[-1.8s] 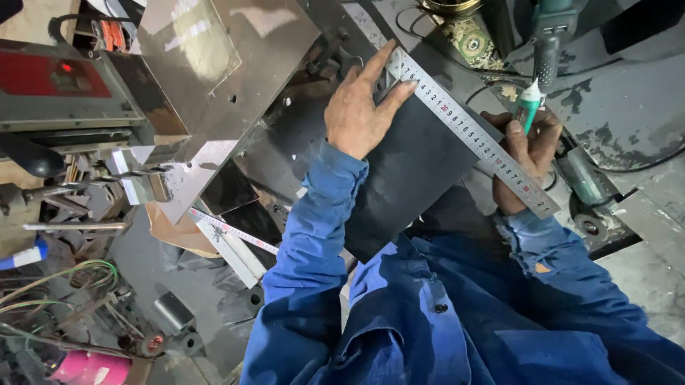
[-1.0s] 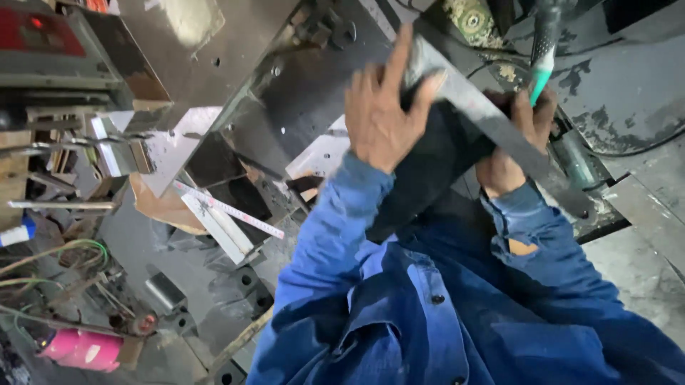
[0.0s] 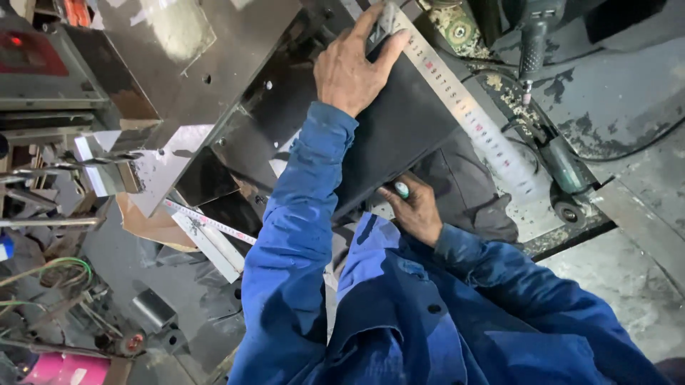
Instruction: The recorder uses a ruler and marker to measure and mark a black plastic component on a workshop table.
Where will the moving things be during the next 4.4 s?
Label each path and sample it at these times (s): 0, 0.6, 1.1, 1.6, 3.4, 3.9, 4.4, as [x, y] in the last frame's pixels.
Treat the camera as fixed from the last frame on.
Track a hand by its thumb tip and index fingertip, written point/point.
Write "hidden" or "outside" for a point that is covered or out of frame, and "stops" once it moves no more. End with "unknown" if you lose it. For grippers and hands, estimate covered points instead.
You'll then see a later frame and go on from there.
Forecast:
steel try square ruler: [458, 98] [449, 130] [438, 140] [433, 140] [435, 141] [433, 143] [431, 145]
green marker pen: [401, 189] [415, 181] [484, 183] [480, 184] [477, 194] [479, 195] [484, 190]
black plastic block: [380, 123] [366, 132] [366, 142] [363, 146] [367, 139] [364, 137] [364, 134]
left hand: [405, 38]/outside [447, 62]/[442, 12] [434, 74]/[429, 27] [431, 77]/[423, 35] [429, 98]/[423, 42] unknown
right hand: [381, 188]/[379, 179] [395, 181]/[400, 175] [456, 169]/[456, 151] [450, 170]/[450, 151] [448, 177]/[451, 160] [446, 179]/[451, 161] [453, 173]/[453, 157]

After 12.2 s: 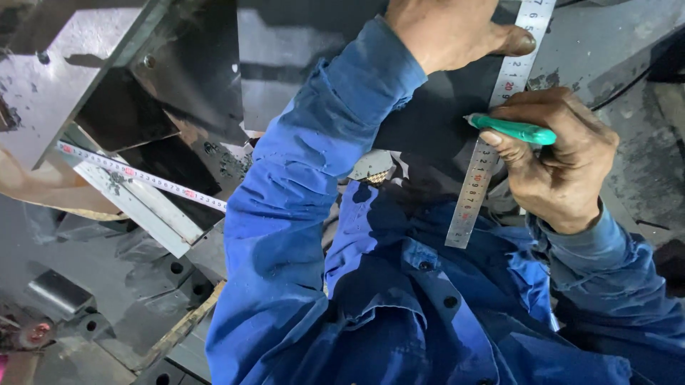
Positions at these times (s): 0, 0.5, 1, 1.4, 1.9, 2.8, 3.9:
green marker pen: [512, 129] [593, 105] [623, 16] [626, 3] [618, 7] [626, 11] [602, 64]
black plastic block: [369, 80] [379, 80] [390, 80] [401, 80] [406, 81] stops
right hand: [480, 132]/[502, 121] [553, 109]/[566, 103] [599, 13]/[610, 16] [598, 7]/[611, 8] [590, 8]/[605, 8] [595, 13]/[609, 9] [569, 60]/[597, 54]

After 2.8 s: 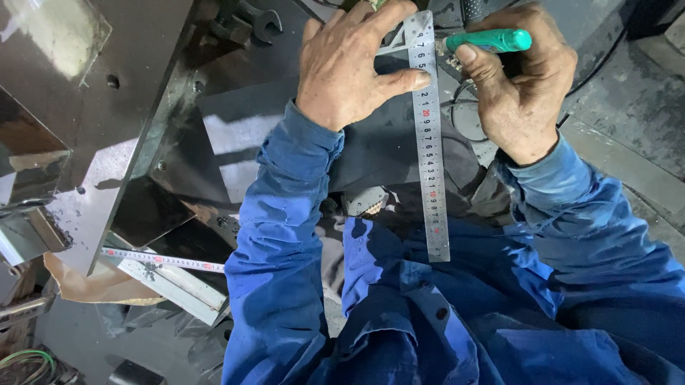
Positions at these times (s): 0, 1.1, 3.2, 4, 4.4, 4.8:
steel try square ruler: [428, 133] [427, 131] [427, 129] [578, 102] [637, 91] [628, 102]
green marker pen: [487, 42] [485, 86] [455, 228] [582, 115] [634, 70] [627, 81]
black plastic block: [342, 133] [344, 134] hidden [348, 139] [340, 124] [334, 110]
right hand: [463, 49]/[474, 44] [459, 89]/[479, 79] [444, 241]/[437, 232] unknown

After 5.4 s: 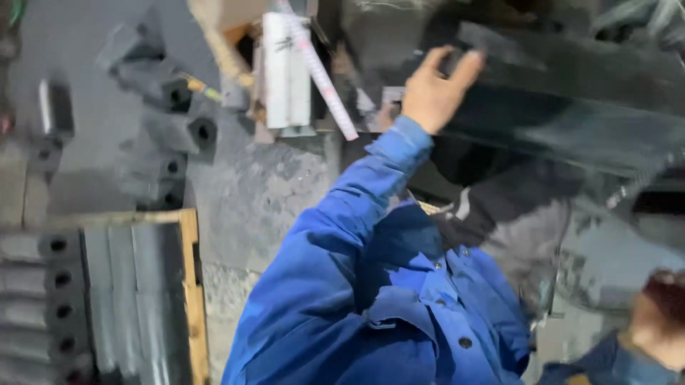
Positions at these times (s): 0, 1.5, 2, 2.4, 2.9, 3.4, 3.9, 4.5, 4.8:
green marker pen: hidden hidden hidden hidden outside [593, 143] outside outside outside
black plastic block: [546, 102] hidden hidden hidden outside outside outside outside outside

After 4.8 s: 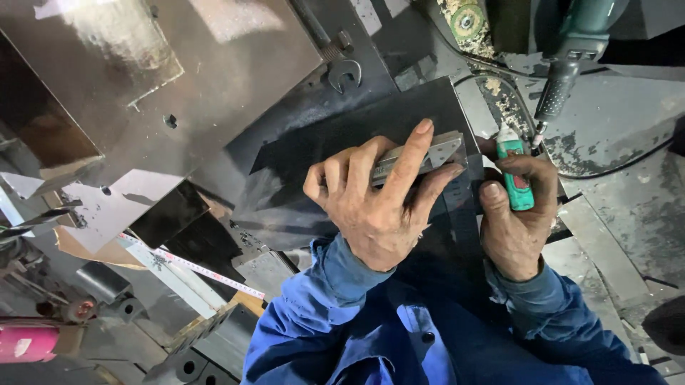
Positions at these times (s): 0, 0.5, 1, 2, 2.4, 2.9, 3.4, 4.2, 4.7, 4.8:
steel try square ruler: [460, 199] [463, 202] [466, 201] [471, 189] [474, 201] [467, 222] [458, 222] [462, 220] stops
green marker pen: [514, 169] [511, 167] [504, 156] [502, 137] [507, 144] [611, 209] [530, 187] [521, 206] [517, 216] [516, 226]
black plastic block: [359, 155] [353, 157] [353, 154] [355, 167] [352, 172] [353, 217] [338, 218] [340, 217] [345, 219] [346, 219]
left hand: [459, 170]/[425, 128] [465, 171]/[432, 131] [467, 167]/[436, 126] [464, 148]/[435, 110] [468, 155]/[438, 117] [455, 168]/[426, 131] stops
right hand: [490, 188]/[507, 169] [481, 189]/[501, 168] [482, 185]/[498, 165] [480, 169]/[492, 153] [487, 176]/[498, 160] [589, 220]/[597, 182] [504, 188]/[525, 172] [489, 194]/[515, 189] [489, 202]/[515, 200] [490, 208]/[514, 207]

